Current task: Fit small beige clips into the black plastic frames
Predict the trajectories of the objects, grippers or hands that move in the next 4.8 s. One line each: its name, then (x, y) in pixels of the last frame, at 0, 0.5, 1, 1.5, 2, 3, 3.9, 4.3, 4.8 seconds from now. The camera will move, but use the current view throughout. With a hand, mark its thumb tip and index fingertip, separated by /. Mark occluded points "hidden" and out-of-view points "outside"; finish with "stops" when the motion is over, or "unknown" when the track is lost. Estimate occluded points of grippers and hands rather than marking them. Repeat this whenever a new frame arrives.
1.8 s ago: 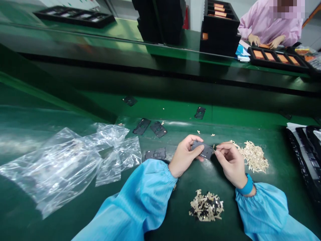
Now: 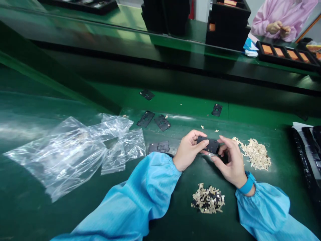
black plastic frame: (208, 145) (208, 145) (208, 146) (208, 145) (208, 144) (226, 93) stops
left hand: (211, 142)/(205, 138) (211, 141)/(204, 139) (213, 144)/(205, 141) (211, 142)/(204, 140) (211, 141)/(204, 139) (199, 128)/(203, 132) (204, 160)/(205, 164) (206, 159)/(205, 161) (203, 159)/(204, 159)
right hand: (214, 155)/(218, 140) (217, 154)/(217, 145) (213, 154)/(214, 141) (218, 153)/(217, 143) (217, 152)/(219, 146) (203, 182)/(205, 189) (210, 156)/(212, 158) (206, 162)/(208, 163) (205, 162)/(207, 165)

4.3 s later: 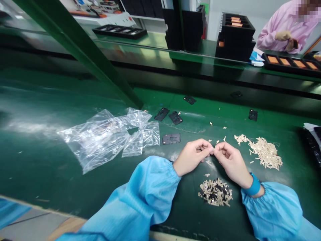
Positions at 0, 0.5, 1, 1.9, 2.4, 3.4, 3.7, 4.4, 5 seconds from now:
small beige and black clip: (213, 150) (214, 149) (213, 150) (214, 149) (212, 149) (212, 152) (215, 150) (211, 159) (212, 160)
left hand: (214, 149)/(212, 152) (211, 150)/(212, 150) (208, 154)/(213, 156) (201, 144)/(207, 144) (209, 151)/(209, 154) (209, 154)/(210, 157) (208, 155)/(209, 158) (210, 165)/(210, 155) (212, 167)/(211, 156)
right hand: (213, 150)/(215, 154) (213, 152)/(215, 156) (213, 152)/(213, 157) (214, 150)/(217, 154) (216, 150)/(216, 150) (215, 156)/(210, 155) (221, 148)/(219, 153) (211, 159)/(214, 167) (213, 169)/(214, 170)

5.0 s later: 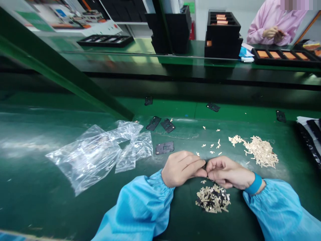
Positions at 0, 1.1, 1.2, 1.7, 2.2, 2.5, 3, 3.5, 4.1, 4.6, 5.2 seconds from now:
black plastic frame: (213, 107) (220, 106) (215, 110) (192, 143) (190, 151) (190, 154) (188, 155) (187, 156) (187, 156) (185, 157) (188, 156)
small beige and black clip: (206, 167) (214, 152) (215, 152) (212, 154) (209, 154) stops
left hand: (206, 175)/(204, 163) (214, 108)/(217, 108) (209, 112)/(213, 110) (196, 141)/(192, 140) (199, 143)/(196, 146) (201, 147)/(197, 149) (200, 149)/(198, 150) (200, 149)/(198, 150) (200, 149)/(198, 151) (200, 148)/(197, 151) (200, 145)/(197, 149)
right hand: (207, 177)/(209, 177) (216, 153)/(217, 155) (217, 152)/(218, 154) (211, 155)/(216, 157) (208, 158)/(213, 159) (207, 161)/(212, 163) (207, 163)/(211, 164) (207, 163)/(210, 164) (206, 163)/(210, 164) (207, 162)/(211, 164) (204, 160)/(211, 164)

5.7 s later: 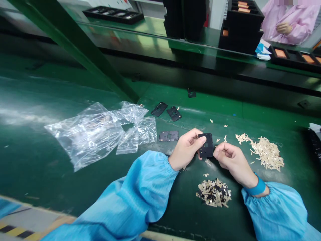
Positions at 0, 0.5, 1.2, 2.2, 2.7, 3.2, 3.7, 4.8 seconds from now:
black plastic frame: (206, 145) (209, 149) (207, 140) (209, 142) (206, 141) (204, 143) (263, 100) (263, 100)
small beige and black clip: (214, 148) (216, 146) (219, 143) (216, 147) (216, 149) hidden hidden hidden
left hand: (208, 138)/(203, 141) (210, 140)/(206, 144) (208, 138)/(203, 130) (210, 140)/(204, 132) (208, 138)/(202, 131) (210, 140)/(201, 136) (202, 130)/(204, 133) (211, 149)/(211, 151)
right hand: (213, 152)/(216, 157) (215, 159)/(220, 161) (221, 146)/(221, 144) (220, 150)/(219, 153) (217, 153)/(217, 151) (219, 151)/(219, 144) (222, 142)/(220, 139) (216, 147)/(217, 146)

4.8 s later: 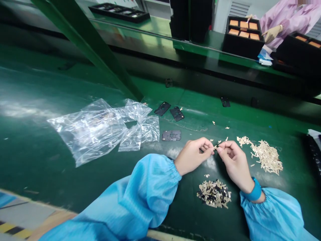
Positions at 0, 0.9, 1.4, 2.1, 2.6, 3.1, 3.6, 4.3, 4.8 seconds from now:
left hand: (213, 150)/(213, 152) (211, 152)/(213, 157) (204, 143)/(207, 146) (210, 149)/(213, 152) (209, 151)/(213, 153) (210, 150)/(213, 153) (211, 150)/(214, 152) (210, 148)/(212, 151) (217, 152)/(216, 144)
right hand: (218, 148)/(219, 148) (217, 153)/(216, 157) (220, 149)/(219, 152) (218, 152)/(218, 155) (216, 151)/(216, 154) (216, 151)/(215, 155) (215, 152)/(215, 156) (218, 149)/(221, 153) (222, 146)/(219, 148)

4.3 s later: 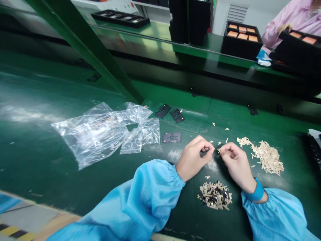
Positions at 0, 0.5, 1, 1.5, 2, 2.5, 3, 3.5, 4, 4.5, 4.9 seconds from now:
black plastic frame: (194, 92) (194, 92) (194, 92) (194, 92) (194, 92) (194, 92) (194, 92) (219, 94) (217, 119) (215, 140) (211, 142)
left hand: (210, 150)/(212, 152) (217, 153)/(216, 145) (218, 154)/(219, 148) (213, 149)/(211, 154) (216, 148)/(212, 153) (216, 148)/(212, 154) (213, 129)/(213, 130) (220, 101)/(219, 98) (213, 119)/(215, 112) (213, 142)/(207, 140) (210, 142)/(202, 146)

